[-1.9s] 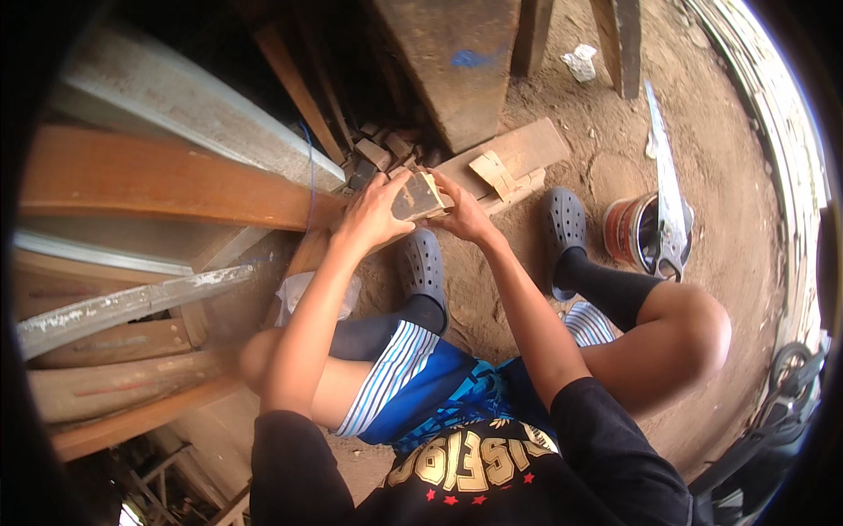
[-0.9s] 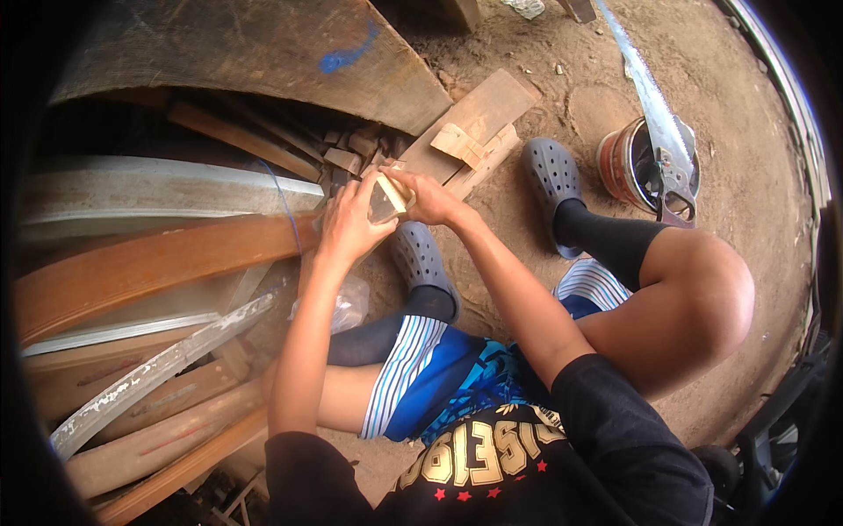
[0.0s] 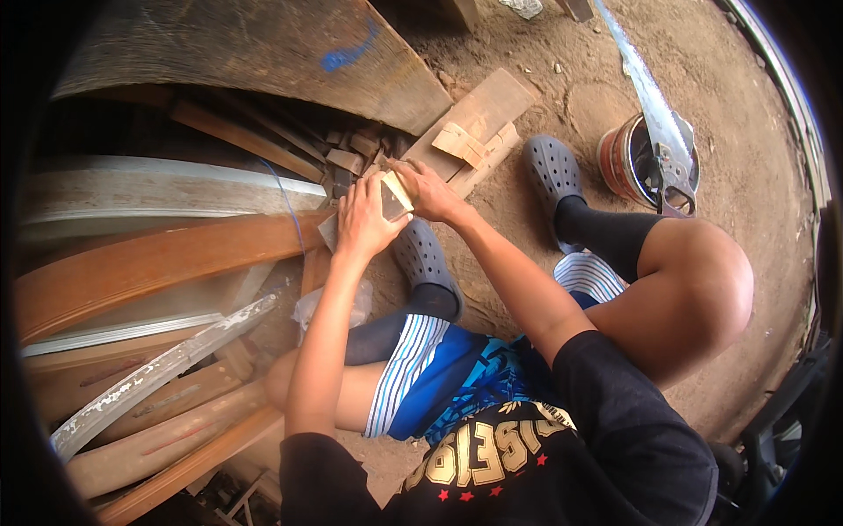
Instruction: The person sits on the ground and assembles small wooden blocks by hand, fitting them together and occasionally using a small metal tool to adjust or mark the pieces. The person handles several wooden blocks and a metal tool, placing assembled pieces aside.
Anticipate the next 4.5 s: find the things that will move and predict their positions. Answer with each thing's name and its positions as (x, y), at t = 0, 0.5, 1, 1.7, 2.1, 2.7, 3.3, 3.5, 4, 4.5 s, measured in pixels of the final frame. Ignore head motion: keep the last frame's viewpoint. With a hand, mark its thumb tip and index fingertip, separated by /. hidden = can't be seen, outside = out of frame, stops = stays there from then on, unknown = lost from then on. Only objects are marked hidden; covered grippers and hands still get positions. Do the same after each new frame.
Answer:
dark wooden block with pale cut end: (393, 197) (358, 203) (401, 205) (397, 190) (398, 180) (411, 186) stops
light brown wooden block: (387, 162) (406, 176) (428, 198) hidden hidden hidden hidden hidden hidden hidden
left hand: (404, 217)/(381, 172) (385, 217)/(352, 173) (414, 229)/(398, 172) (408, 215)/(394, 161) (414, 198)/(385, 156) (429, 200)/(394, 162) stops
right hand: (400, 209)/(391, 164) (403, 185)/(408, 181) (411, 162)/(419, 203) (406, 209)/(400, 163) (410, 195)/(399, 155) (410, 204)/(408, 156) (424, 201)/(428, 174) stops

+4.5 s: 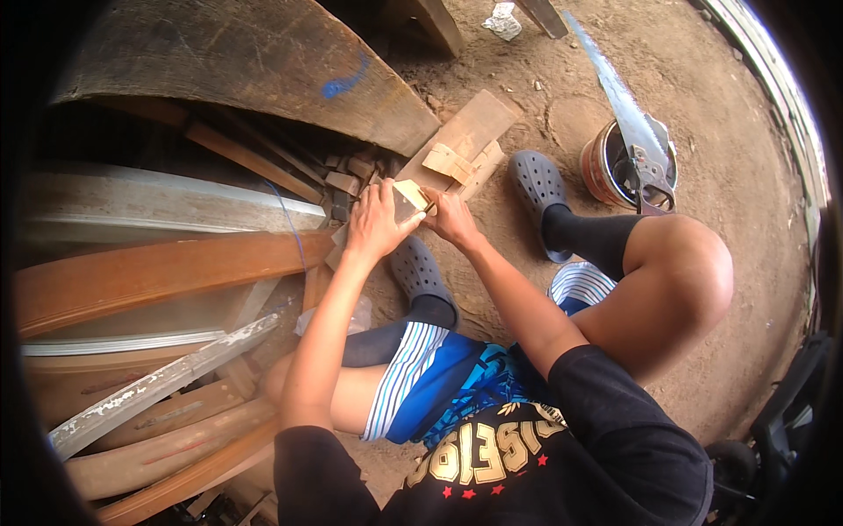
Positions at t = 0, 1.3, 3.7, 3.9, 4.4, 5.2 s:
dark wooden block with pale cut end: (408, 201) (393, 210) (383, 216) stops
hand saw: (635, 130) (635, 130) (635, 130) (635, 130) (648, 132) (667, 219)
left hand: (419, 216)/(387, 178) (326, 276)/(306, 241) (279, 221)/(291, 216) (253, 208)/(270, 184) (225, 235)/(243, 206) (321, 225)/(343, 189)
right hand: (420, 216)/(423, 190) (430, 212)/(431, 180) (629, 161)/(639, 134) (644, 211)/(656, 187) (657, 220)/(690, 183) (638, 251)/(667, 251)

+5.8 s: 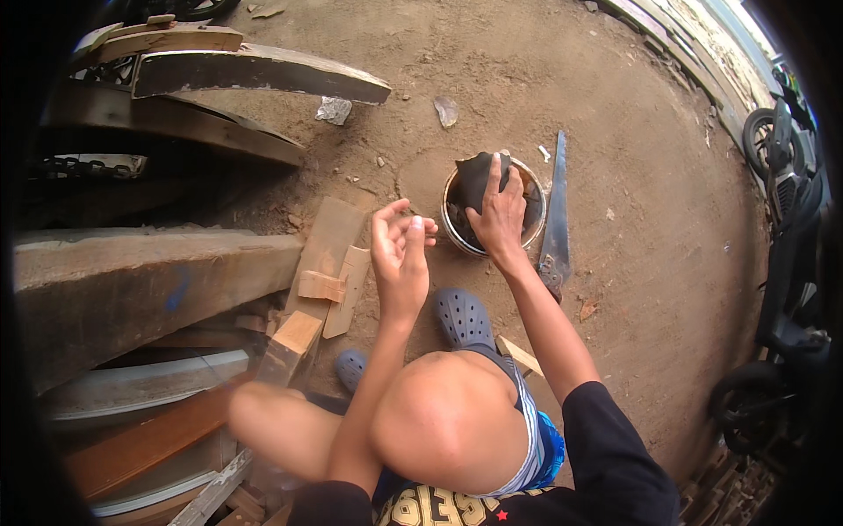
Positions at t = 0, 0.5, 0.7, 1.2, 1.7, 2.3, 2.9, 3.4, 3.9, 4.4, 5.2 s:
dark sandpaper sheet: (477, 181) (593, 211) (577, 202) (580, 215) (512, 288) stops
orange and white bucket: (493, 208) (493, 208) (493, 208) (494, 208) (485, 226) stops
small clear plastic cup: hidden (472, 239) (472, 239) (472, 239) (472, 239) (472, 239) (472, 239) (472, 239) (473, 240) (497, 249) (489, 251)
left hand: (417, 218)/(406, 202) (462, 230)/(458, 216) (501, 250)/(497, 231) (476, 259)/(475, 262) (465, 277)/(466, 279) (474, 287)/(473, 276) (478, 284)/(476, 275) (478, 285)/(476, 275) (477, 282)/(472, 279) (471, 289)/(475, 268) (440, 254)/(413, 218)
right hand: (478, 201)/(505, 154) (577, 209)/(615, 193) (561, 198)/(599, 187) (566, 218)/(604, 203) (552, 234)/(562, 223) (492, 230)/(491, 224) (516, 225)/(518, 219) (500, 224)/(495, 219) (482, 229)/(483, 214) (498, 251)/(502, 240) (521, 219)/(523, 216)

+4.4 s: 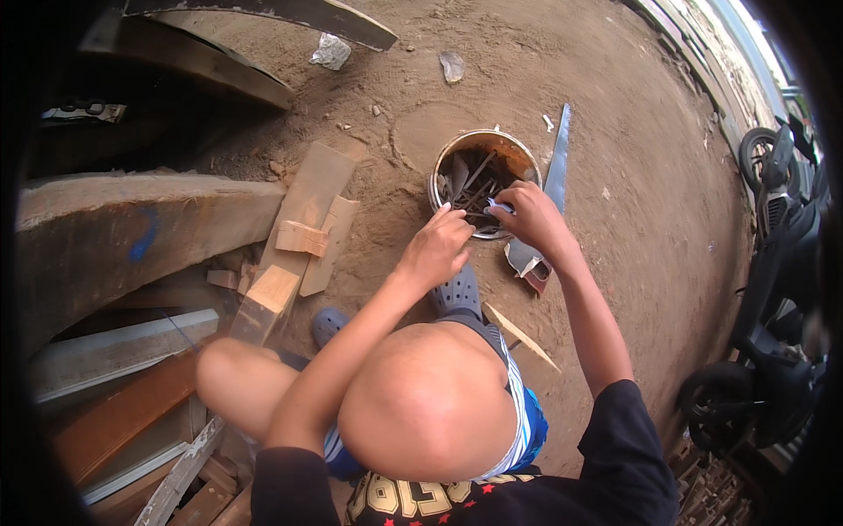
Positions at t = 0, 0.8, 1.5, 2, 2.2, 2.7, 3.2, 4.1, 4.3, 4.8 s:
left hand: (466, 251)/(472, 229) (438, 210)/(411, 168) (458, 236)/(423, 184) unknown
right hand: (497, 213)/(502, 202) (527, 183)/(528, 180) (462, 201)/(465, 204) (481, 179)/(478, 174) (459, 195)/(452, 193) (444, 195)/(446, 197) (506, 157)/(502, 154) (463, 195)/(463, 186) (482, 214)/(481, 208) (492, 186)/(491, 176)

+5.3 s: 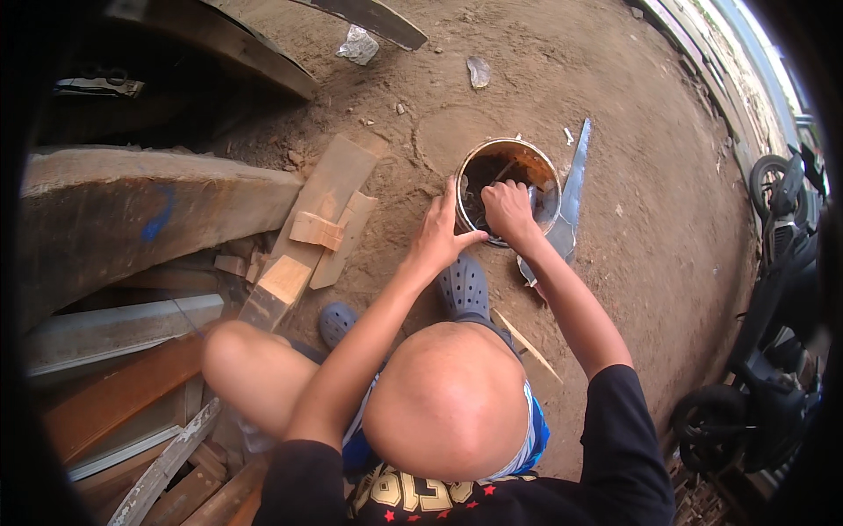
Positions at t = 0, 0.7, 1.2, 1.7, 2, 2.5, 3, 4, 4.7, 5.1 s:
right hand: (491, 203)/(493, 203) (506, 197)/(508, 193) (472, 193)/(474, 194) (543, 187)/(547, 186) (522, 182)/(525, 178) (479, 201)/(482, 201) (540, 163)/(535, 170) (514, 211)/(517, 201) (468, 174)/(466, 174) (497, 192)/(498, 194)

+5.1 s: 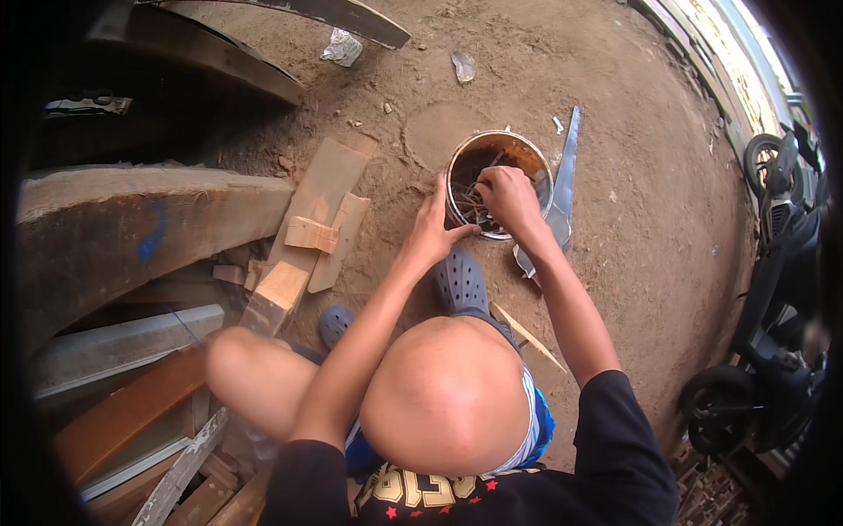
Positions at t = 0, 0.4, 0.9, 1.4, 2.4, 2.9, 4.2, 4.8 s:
right hand: (486, 185)/(487, 186) (458, 185)/(456, 182) (457, 179)/(459, 182) (473, 196)/(477, 191) (482, 200)/(484, 194) (483, 206)/(481, 195) (475, 188)/(477, 186) (471, 178)/(472, 182)

